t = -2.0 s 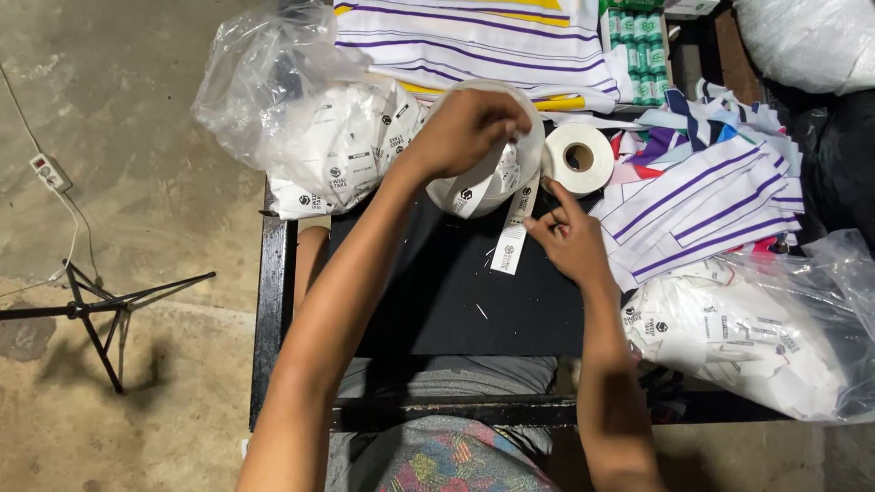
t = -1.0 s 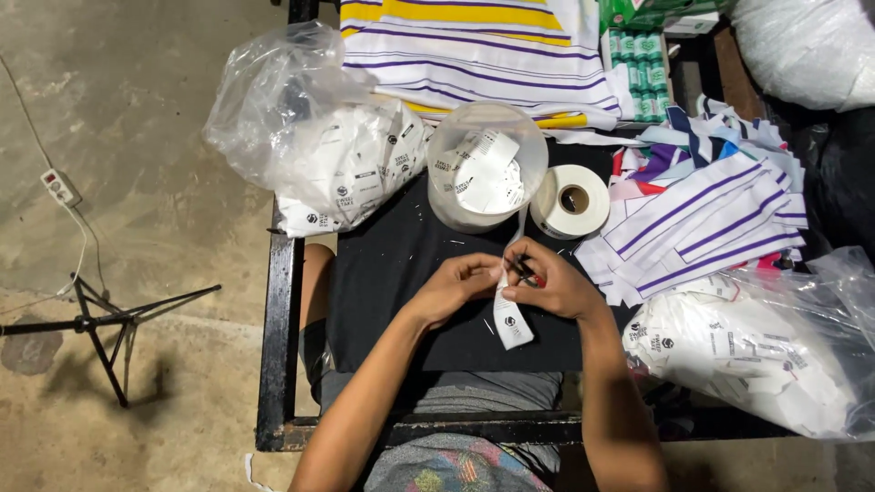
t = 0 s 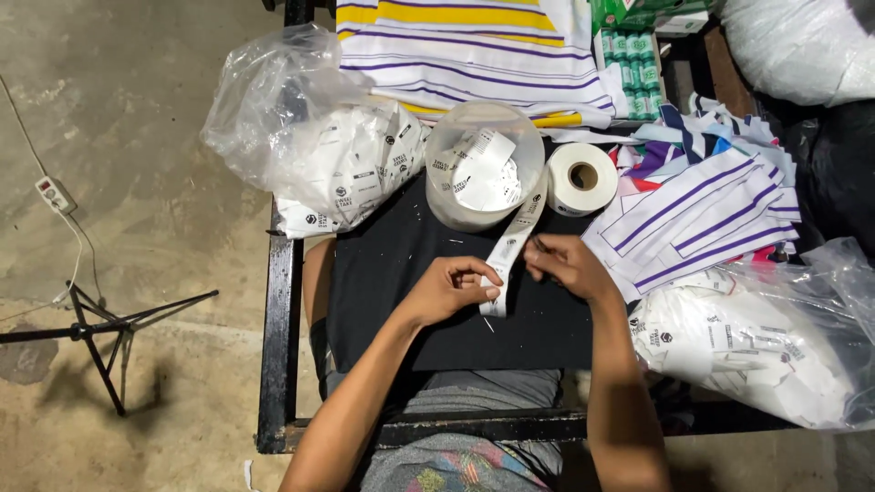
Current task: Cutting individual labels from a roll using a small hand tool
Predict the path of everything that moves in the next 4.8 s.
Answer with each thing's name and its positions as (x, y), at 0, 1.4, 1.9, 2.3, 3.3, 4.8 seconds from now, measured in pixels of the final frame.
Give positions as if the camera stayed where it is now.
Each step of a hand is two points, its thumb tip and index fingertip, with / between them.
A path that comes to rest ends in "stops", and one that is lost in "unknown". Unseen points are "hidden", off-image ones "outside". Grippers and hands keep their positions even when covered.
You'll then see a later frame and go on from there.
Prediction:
small black and red thread snips: (543, 247) (565, 235) (506, 260) (505, 269) (507, 276) (508, 277)
single white printed label: (494, 298) (474, 323) (466, 311) (472, 306) stops
left hand: (496, 294)/(498, 278) (488, 290)/(499, 277) (479, 281)/(484, 246) (480, 280)/(491, 245) (485, 283)/(497, 254) (487, 286)/(499, 258)
right hand: (522, 254)/(523, 263) (536, 230)/(535, 222) (508, 268)/(490, 258) (507, 277)/(490, 265) (506, 284)/(492, 277) (503, 284)/(484, 277)

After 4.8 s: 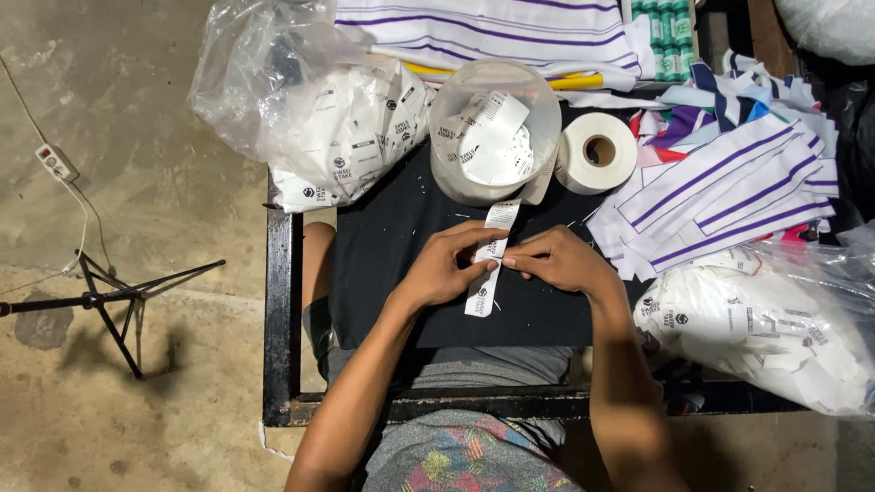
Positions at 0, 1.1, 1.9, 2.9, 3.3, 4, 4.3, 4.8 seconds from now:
right hand: (510, 262)/(491, 255) (507, 264)/(492, 257) (508, 266)/(496, 263) (506, 266)/(498, 268) (501, 267)/(503, 273) stops

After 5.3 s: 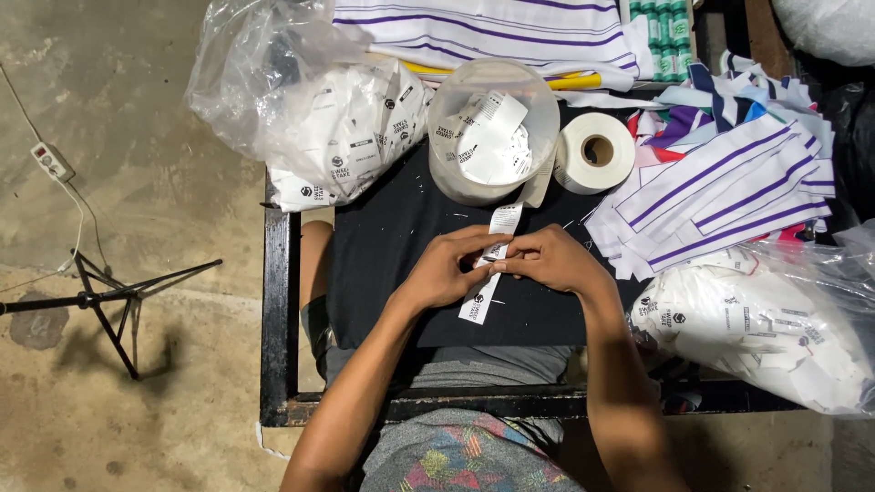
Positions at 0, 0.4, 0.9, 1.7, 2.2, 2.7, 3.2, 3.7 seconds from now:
small black and red thread snips: (509, 254) (509, 254) (511, 255) (507, 256) (542, 242) (553, 221) (556, 220) (556, 232)
single white printed label: (477, 298) (477, 298) (478, 297) (482, 296) (456, 301) (472, 317) (515, 297) (511, 122)
left hand: (495, 269)/(512, 239) (494, 269)/(511, 238) (496, 271)/(512, 240) (492, 269)/(509, 233) (468, 276)/(477, 250) (489, 308)/(501, 293) (519, 285)/(537, 275) (489, 113)/(527, 110)
right hand: (499, 268)/(506, 270) (503, 268)/(508, 272) (498, 268)/(505, 270) (509, 270)/(506, 264) (529, 254)/(523, 245) (521, 243)/(526, 190) (529, 234)/(543, 168) (532, 235)/(533, 173)

